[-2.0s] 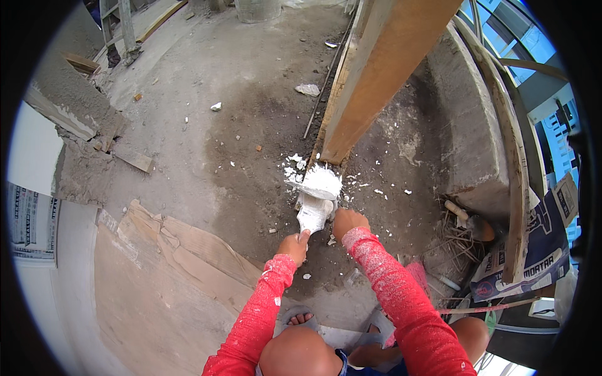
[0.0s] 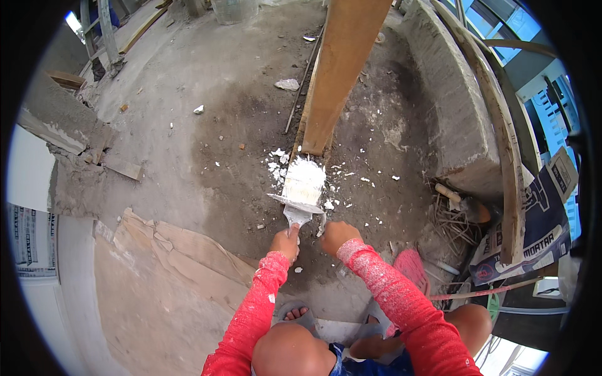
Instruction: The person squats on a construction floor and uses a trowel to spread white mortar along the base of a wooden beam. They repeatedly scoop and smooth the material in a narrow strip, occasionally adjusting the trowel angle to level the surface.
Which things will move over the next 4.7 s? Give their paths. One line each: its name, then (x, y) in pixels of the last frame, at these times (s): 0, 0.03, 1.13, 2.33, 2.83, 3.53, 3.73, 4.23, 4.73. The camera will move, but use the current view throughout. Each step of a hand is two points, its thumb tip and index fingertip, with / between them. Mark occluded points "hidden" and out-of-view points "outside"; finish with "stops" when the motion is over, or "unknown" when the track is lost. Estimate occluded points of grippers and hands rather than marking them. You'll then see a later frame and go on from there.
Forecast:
white-caked paintbrush: (298, 211) (298, 214) (299, 205) (292, 205) (265, 220) (297, 201) (298, 197) (297, 199) (297, 203)
metal trowel with wooden handle: (305, 206) (304, 207) (318, 195) (314, 201) (313, 191) (322, 206) (311, 220) (309, 209) (318, 200)
left hand: (296, 221)/(297, 240) (297, 221)/(297, 240) (298, 222)/(299, 241) (283, 223)/(289, 243) (266, 245)/(278, 247) (290, 219)/(299, 231) (292, 221)/(298, 232) stops
right hand: (326, 231)/(332, 229) (327, 231)/(333, 228) (334, 229)/(341, 227) (325, 236)/(333, 234) (322, 232)/(330, 236) (341, 251)/(349, 239) (332, 249)/(340, 240) (332, 237)/(336, 235) (330, 236)/(339, 230)

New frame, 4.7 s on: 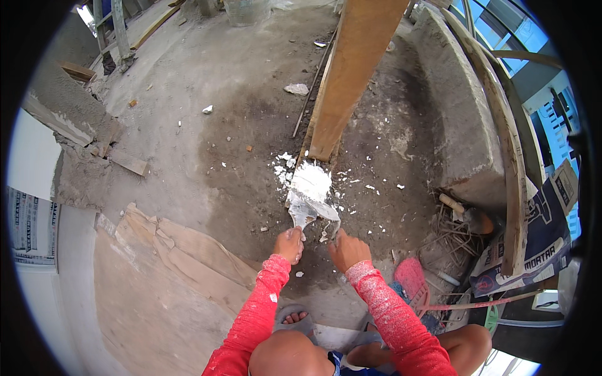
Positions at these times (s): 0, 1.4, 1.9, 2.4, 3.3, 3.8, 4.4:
metal trowel with wooden handle: (323, 209) (324, 211) (324, 220) (324, 205) (313, 202) (306, 208) (331, 208)
right hand: (333, 245)/(342, 239) (338, 246)/(345, 238) (342, 253)/(347, 245) (337, 241)/(344, 236) (334, 231)/(339, 224) (338, 231)/(339, 228) (338, 249)/(347, 240)

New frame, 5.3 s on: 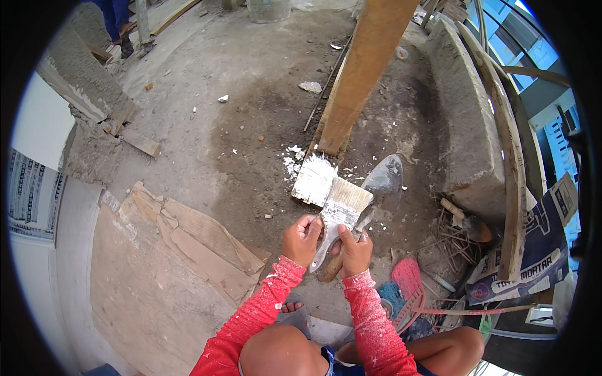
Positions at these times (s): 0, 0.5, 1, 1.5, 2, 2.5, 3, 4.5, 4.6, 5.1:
white-caked paintbrush: (340, 215) (349, 216) (348, 219) (347, 218) (346, 219) (335, 212) (328, 214) (354, 217) (354, 218) (349, 218)
metal trowel with wooden handle: (380, 188) (383, 199) (377, 202) (387, 197) (384, 198) (385, 193) (379, 195) (382, 204) (378, 204) (387, 199)
left hand: (320, 220)/(321, 225) (315, 216)/(314, 217) (332, 225)/(333, 230) (327, 229)/(327, 231) (328, 228)/(330, 232) (320, 230)/(329, 240) (312, 228)/(333, 249) (306, 219)/(306, 219) (306, 219)/(307, 215) (331, 228)/(330, 227)
right hand: (343, 226)/(342, 226) (355, 227)/(348, 227) (355, 228)/(346, 228) (353, 228)/(349, 226) (352, 229)/(349, 227) (351, 227)/(348, 227) (346, 230)/(344, 228) (359, 225)/(351, 230) (362, 226)/(351, 230) (352, 229)/(350, 228)

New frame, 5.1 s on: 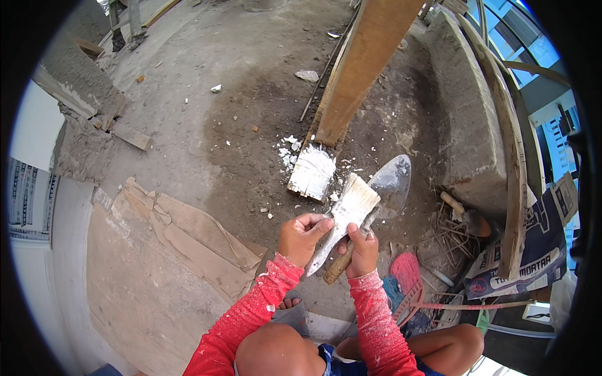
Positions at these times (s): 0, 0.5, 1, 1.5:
left hand: (330, 223)/(329, 223) (322, 217)/(320, 217) (319, 216)/(320, 217) (316, 215)/(310, 207)
right hand: (352, 224)/(349, 223) (345, 229)/(349, 227) (343, 233)/(347, 232) (354, 224)/(354, 226)

